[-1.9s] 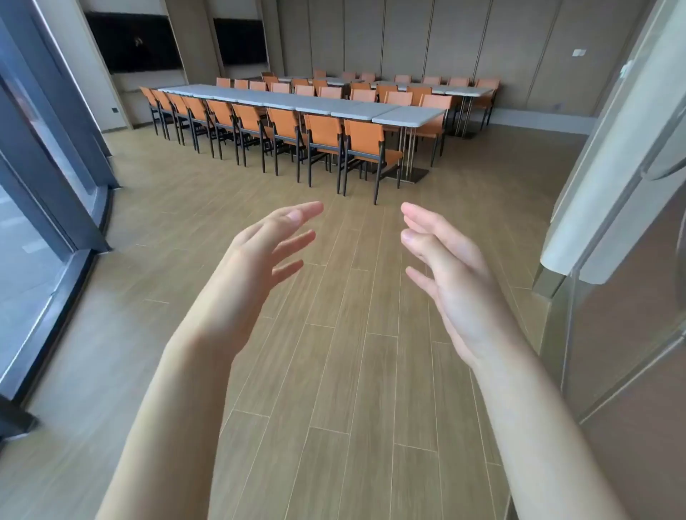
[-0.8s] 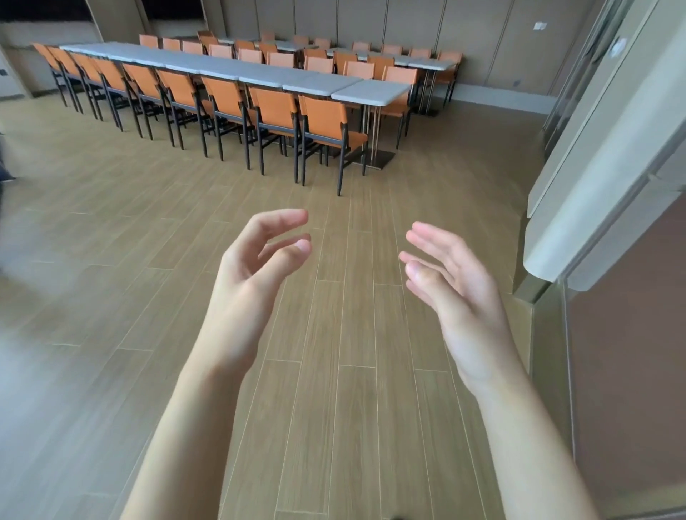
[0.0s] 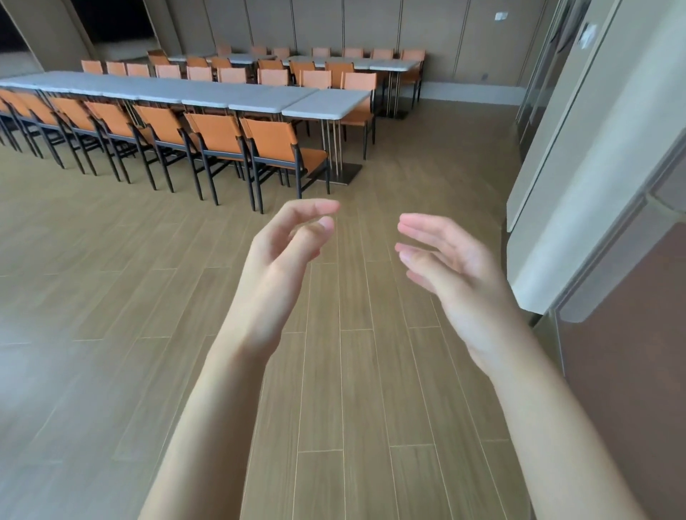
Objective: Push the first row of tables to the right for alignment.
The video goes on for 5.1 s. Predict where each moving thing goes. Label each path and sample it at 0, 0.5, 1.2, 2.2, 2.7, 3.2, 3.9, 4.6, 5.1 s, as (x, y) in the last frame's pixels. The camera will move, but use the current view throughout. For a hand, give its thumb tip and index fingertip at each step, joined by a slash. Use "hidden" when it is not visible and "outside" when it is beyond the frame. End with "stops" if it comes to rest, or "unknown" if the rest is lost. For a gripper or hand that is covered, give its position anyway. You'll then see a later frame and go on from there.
left hand: (325, 222)/(343, 208) (322, 132)/(336, 131) (335, 83)/(343, 88) (351, 65)/(356, 67) (321, 52)/(325, 55) (321, 51)/(324, 53) (333, 51)/(335, 51) (302, 62)/(304, 63) (313, 79)/(314, 79)
right hand: (399, 251)/(398, 220) (367, 147)/(360, 135) (362, 96)/(357, 89) (371, 75)/(367, 70) (340, 61)/(336, 58) (335, 57)/(332, 54) (345, 54)/(342, 53) (318, 64)/(316, 62) (324, 73)/(322, 69)

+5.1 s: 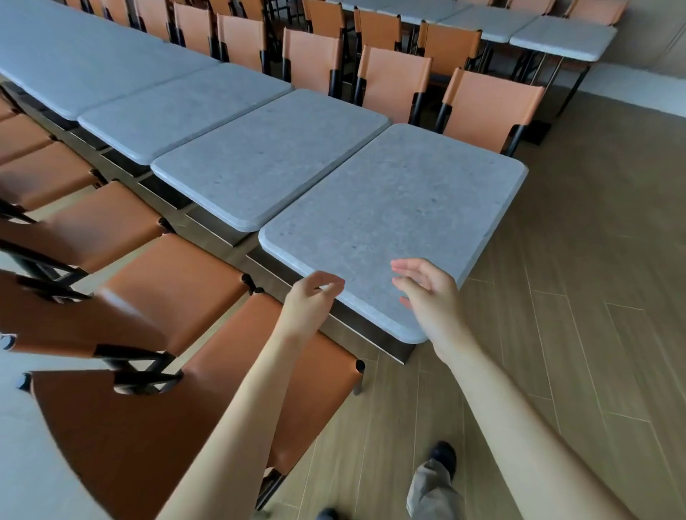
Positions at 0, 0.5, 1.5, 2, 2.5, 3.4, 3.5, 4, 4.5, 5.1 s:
left hand: (338, 283)/(346, 281) (430, 298)/(398, 286) (423, 279)/(389, 248) (395, 254)/(370, 241) (436, 224)/(411, 207) (466, 167)/(443, 162) (459, 157)/(440, 151) (413, 140)/(400, 133) (408, 135)/(395, 131) (409, 135)/(395, 132)
right hand: (397, 280)/(390, 266) (466, 252)/(460, 241) (428, 229)/(422, 224) (425, 211)/(421, 208) (450, 197)/(447, 197) (475, 155)/(467, 141) (469, 149)/(462, 138) (426, 139)/(424, 132) stops

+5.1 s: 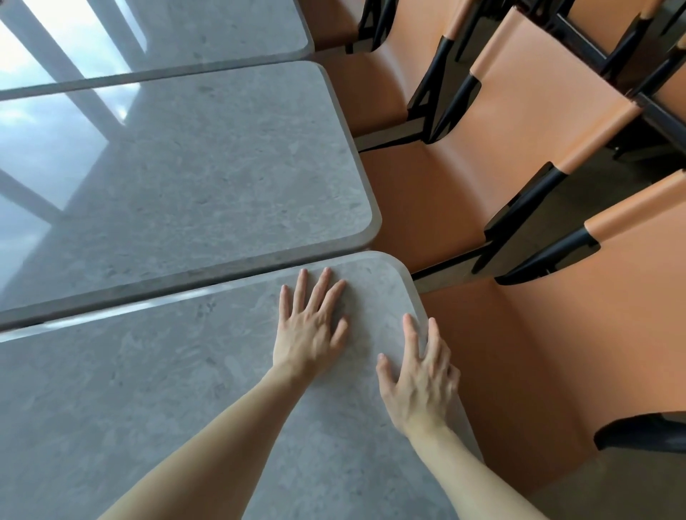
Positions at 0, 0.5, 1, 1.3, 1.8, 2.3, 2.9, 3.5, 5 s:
grey stone-top table: (193, 445) (192, 447) (194, 443) (194, 440) (214, 469) stops
left hand: (344, 316)/(340, 279) (344, 315)/(339, 277) (346, 316)/(340, 279) (346, 318)/(342, 280) (298, 425)/(306, 374) outside outside outside outside
right hand: (382, 357)/(407, 323) (382, 356)/(408, 323) (384, 357)/(410, 323) (385, 357)/(410, 321) (378, 358)/(414, 317) outside outside outside outside

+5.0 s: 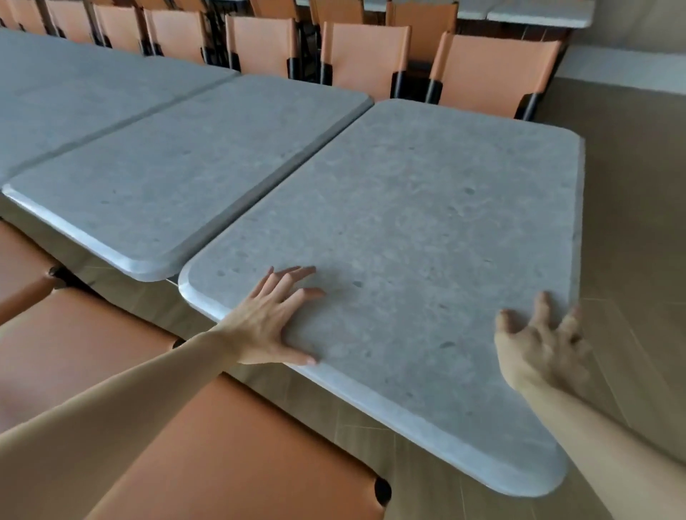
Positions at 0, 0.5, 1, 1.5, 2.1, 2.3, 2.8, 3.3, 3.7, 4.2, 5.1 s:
grey stone-top table: (413, 236) (420, 227) (427, 217) (429, 225) (433, 217) (432, 218) (427, 218) (428, 226) (433, 214) stops
left hand: (319, 364)/(324, 295) (291, 367)/(327, 295) (289, 367)/(327, 298) (298, 353)/(337, 288) (296, 348)/(336, 283) (296, 348)/(336, 283) (294, 350)/(333, 281) (293, 351)/(319, 280) (273, 420)/(272, 379) outside unknown
right hand: (519, 311)/(544, 294) (488, 322)/(509, 301) (314, 406)/(364, 322) (319, 387)/(379, 307) (322, 379)/(377, 301) (327, 375)/(377, 301) (325, 376)/(377, 304) (327, 377)/(381, 309) (343, 420)/(386, 354) unknown

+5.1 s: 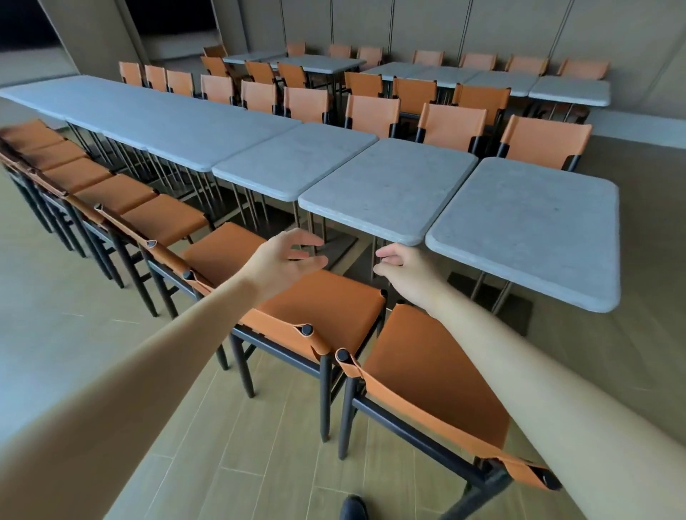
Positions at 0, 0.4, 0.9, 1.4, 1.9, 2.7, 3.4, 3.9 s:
left hand: (324, 258)/(324, 242) (300, 216)/(301, 217) (306, 204)/(308, 201) (312, 204)/(319, 200) (334, 227)/(345, 210) (348, 225)/(359, 209) (348, 225)/(360, 204) (348, 224)/(361, 203)
right hand: (376, 265)/(374, 251) (332, 219)/(332, 217) (328, 207)/(329, 208) (331, 221)/(339, 224) (352, 232)/(375, 220) (364, 233)/(393, 217) stops

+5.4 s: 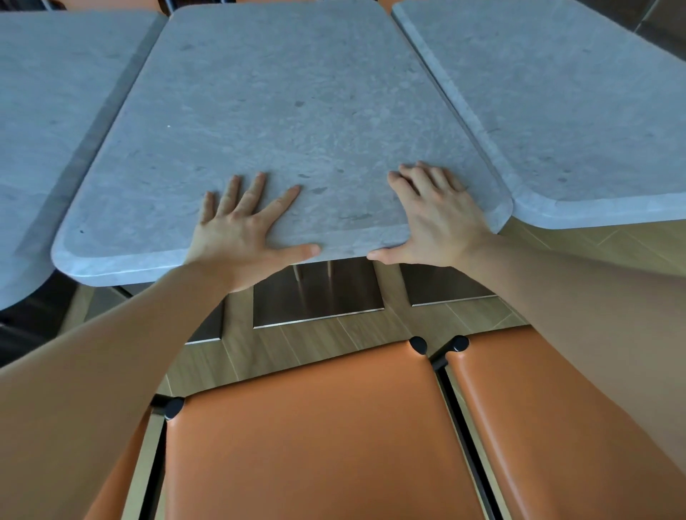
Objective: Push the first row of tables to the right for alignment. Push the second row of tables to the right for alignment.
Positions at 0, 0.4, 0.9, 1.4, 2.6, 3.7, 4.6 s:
grey stone-top table: (281, 118) (282, 115) (275, 112) (281, 114) (276, 100) stops
right hand: (368, 258)/(398, 181) (365, 258)/(395, 175) (368, 258)/(389, 168) (368, 257)/(394, 168) unknown

